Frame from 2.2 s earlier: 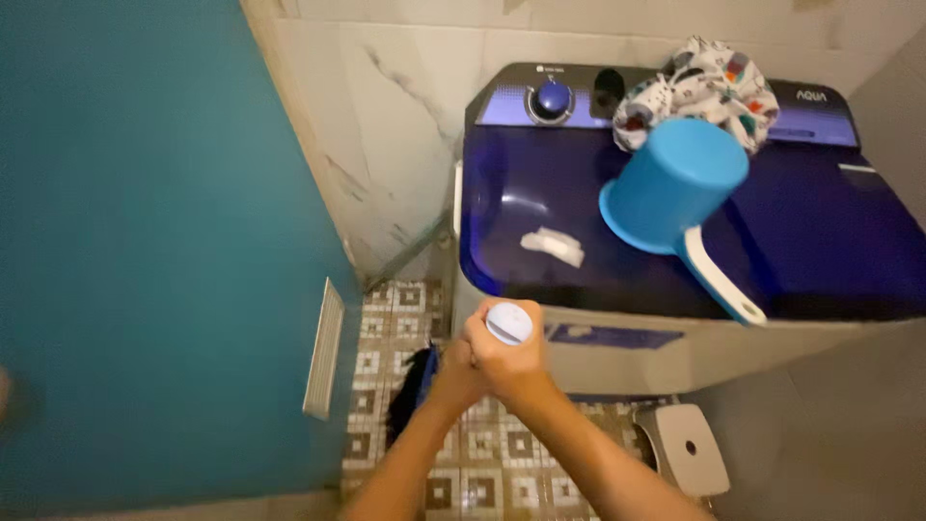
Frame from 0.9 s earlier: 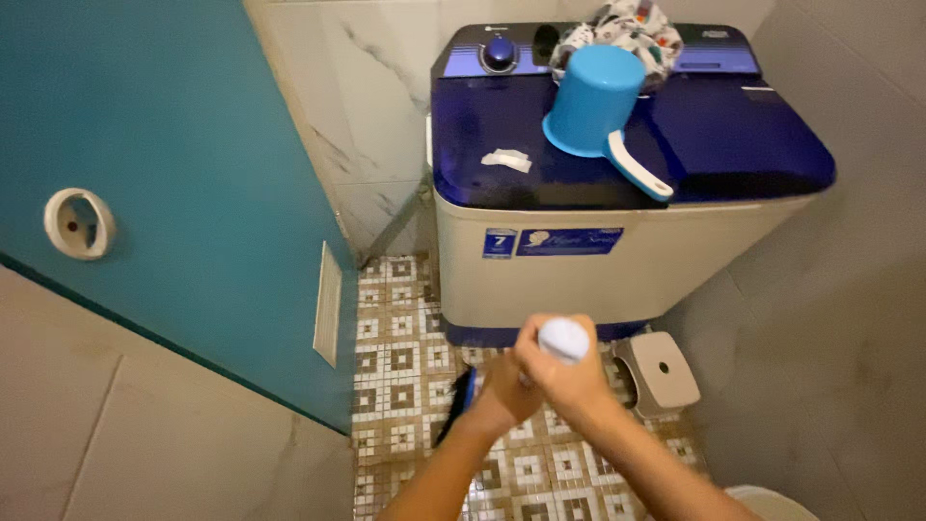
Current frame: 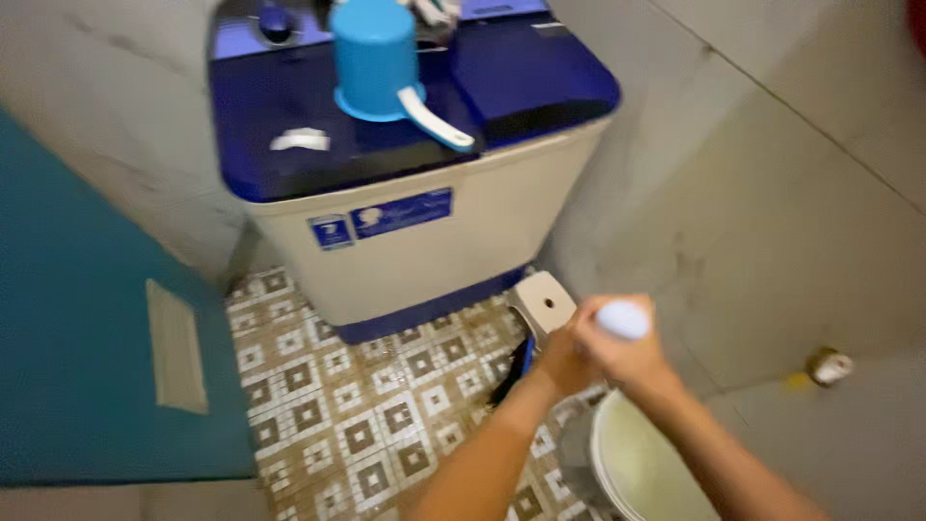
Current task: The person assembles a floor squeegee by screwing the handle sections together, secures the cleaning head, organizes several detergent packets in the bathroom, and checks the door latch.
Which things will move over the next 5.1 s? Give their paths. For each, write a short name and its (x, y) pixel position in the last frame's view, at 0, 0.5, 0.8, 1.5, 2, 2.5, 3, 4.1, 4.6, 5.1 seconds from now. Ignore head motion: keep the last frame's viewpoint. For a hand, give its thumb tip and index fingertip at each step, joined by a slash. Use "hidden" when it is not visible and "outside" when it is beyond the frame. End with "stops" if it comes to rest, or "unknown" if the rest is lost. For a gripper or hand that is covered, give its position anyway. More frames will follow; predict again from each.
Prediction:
blue broom with pale handle: (567, 347) (613, 371) (682, 445) (723, 476) outside outside outside outside (774, 466) outside
left hand: (601, 346)/(597, 315) (633, 376)/(644, 342) (686, 456)/(710, 428) (717, 472)/(740, 454) (706, 519)/(722, 500) (494, 497)/(476, 457) outside/(640, 509) outside (766, 439)/(733, 458) (717, 439)/(685, 413)
right hand: (568, 324)/(578, 339) (636, 341)/(633, 360) (711, 407)/(719, 433) (774, 446)/(772, 468) (739, 483)/(744, 510) (490, 515)/(498, 518) outside outside (921, 496)/outside (862, 315)/outside

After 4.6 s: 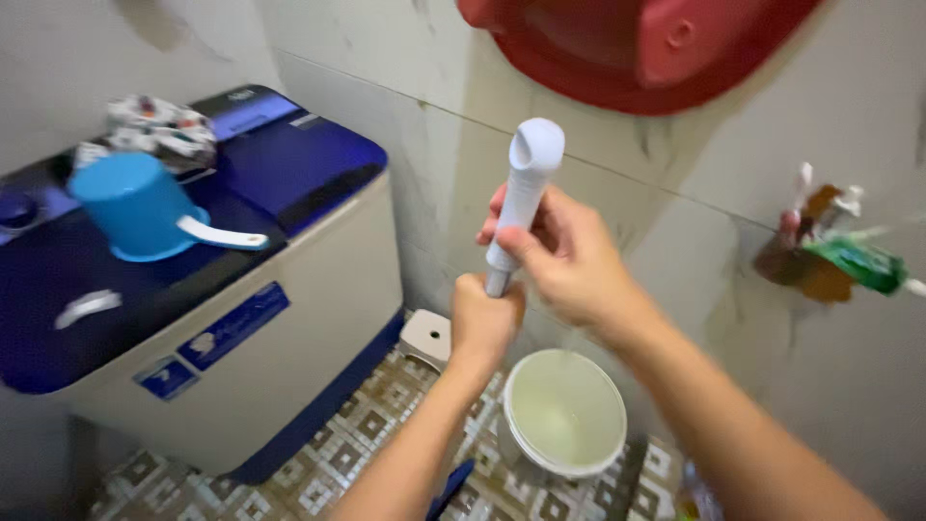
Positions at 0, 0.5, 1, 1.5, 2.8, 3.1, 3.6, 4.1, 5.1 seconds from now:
blue broom with pale handle: (495, 287) (364, 345) (349, 318) (353, 283) outside outside outside outside hidden
left hand: (516, 288)/(508, 311) (433, 276)/(411, 272) (401, 256)/(371, 262) (379, 235)/(368, 231) outside outside outside outside (311, 154)/(311, 121)
right hand: (496, 236)/(493, 213) (309, 132)/(375, 171) (254, 85)/(304, 130) (259, 157)/(287, 168) outside outside outside outside (304, 140)/(311, 102)

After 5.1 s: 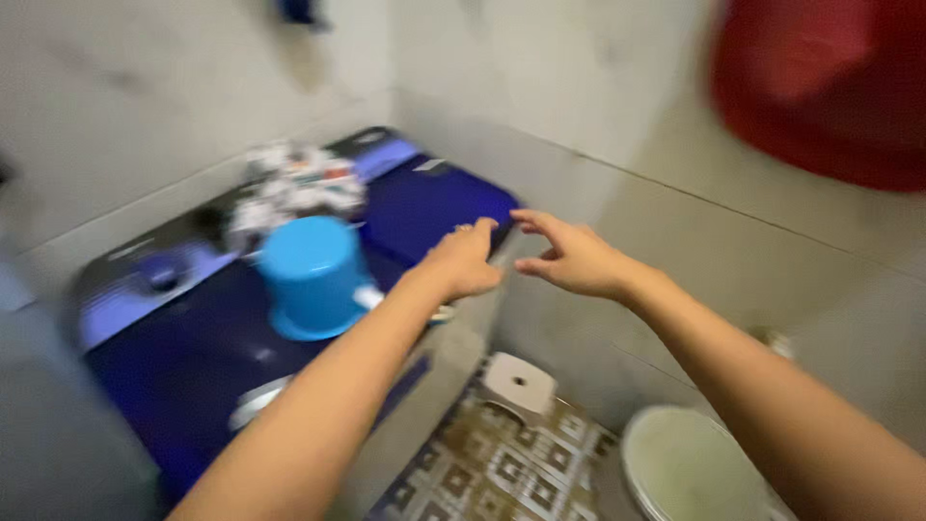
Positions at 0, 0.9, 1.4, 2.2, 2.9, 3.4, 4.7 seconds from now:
left hand: (500, 272)/(489, 223) outside outside outside outside outside outside
right hand: (518, 269)/(515, 213) outside outside outside outside outside outside

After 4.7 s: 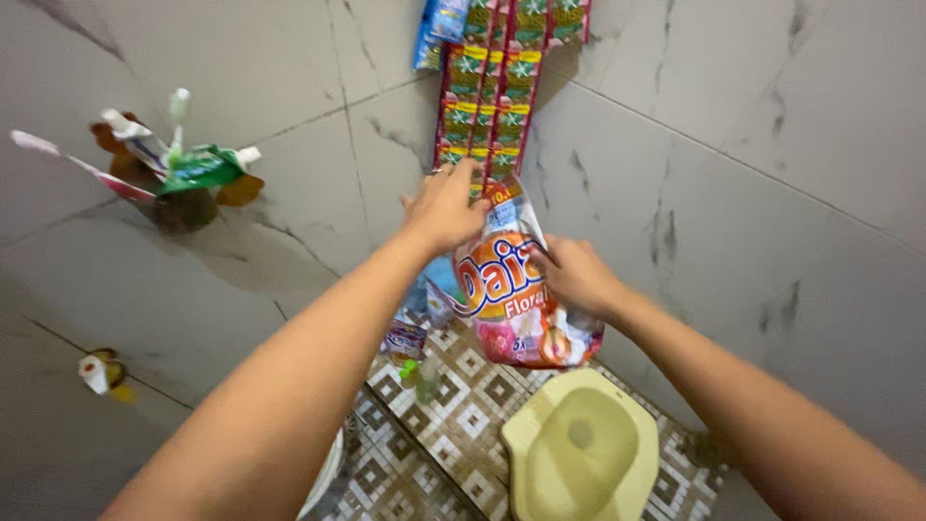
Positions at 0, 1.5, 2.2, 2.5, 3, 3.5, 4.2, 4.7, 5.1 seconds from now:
orange and pink Daia detergent bag: (518, 287) (580, 270) (552, 465) outside outside outside (419, 477) (476, 345) (469, 281)
left hand: (490, 208)/(482, 165) (529, 233)/(553, 180) (515, 354)/(566, 296) (438, 469)/(510, 431) outside outside (427, 396)/(430, 374) (436, 279)/(448, 276) (435, 235)/(446, 211)
right hand: (531, 257)/(536, 263) (585, 227)/(589, 235) (554, 389)/(557, 388) outside outside outside (440, 408)/(458, 329) (517, 291)/(512, 247) (463, 249)/(468, 248)

